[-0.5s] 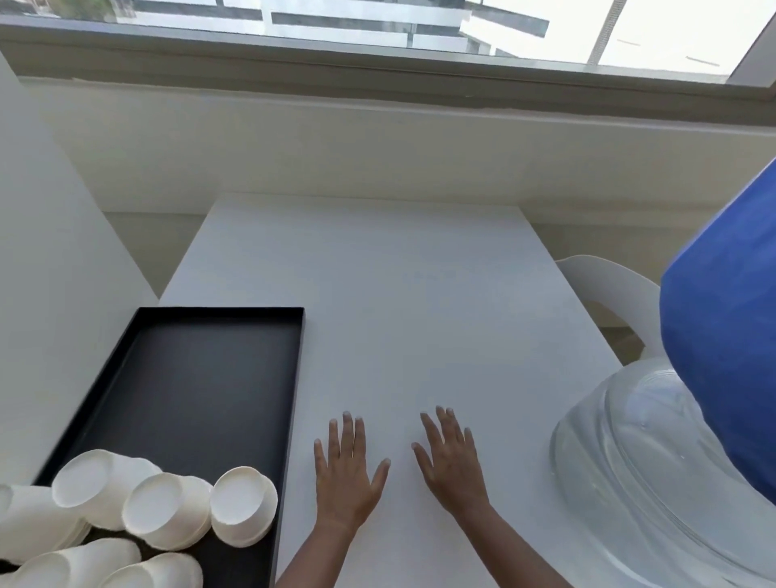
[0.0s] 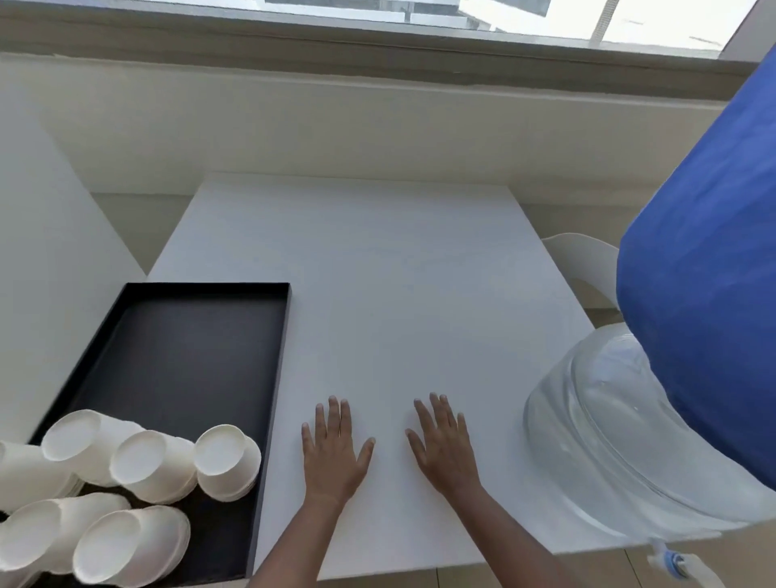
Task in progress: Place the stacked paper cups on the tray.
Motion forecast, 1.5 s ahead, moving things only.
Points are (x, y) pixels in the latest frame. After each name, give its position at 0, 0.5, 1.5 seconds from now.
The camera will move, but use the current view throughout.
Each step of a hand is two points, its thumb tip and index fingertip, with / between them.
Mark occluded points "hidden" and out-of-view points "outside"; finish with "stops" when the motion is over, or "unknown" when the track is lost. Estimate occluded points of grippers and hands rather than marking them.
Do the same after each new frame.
left hand: (369, 433)/(339, 395) (371, 461)/(342, 420) (350, 478)/(323, 429)
right hand: (410, 429)/(418, 396) (420, 453)/(429, 417) (384, 464)/(400, 424)

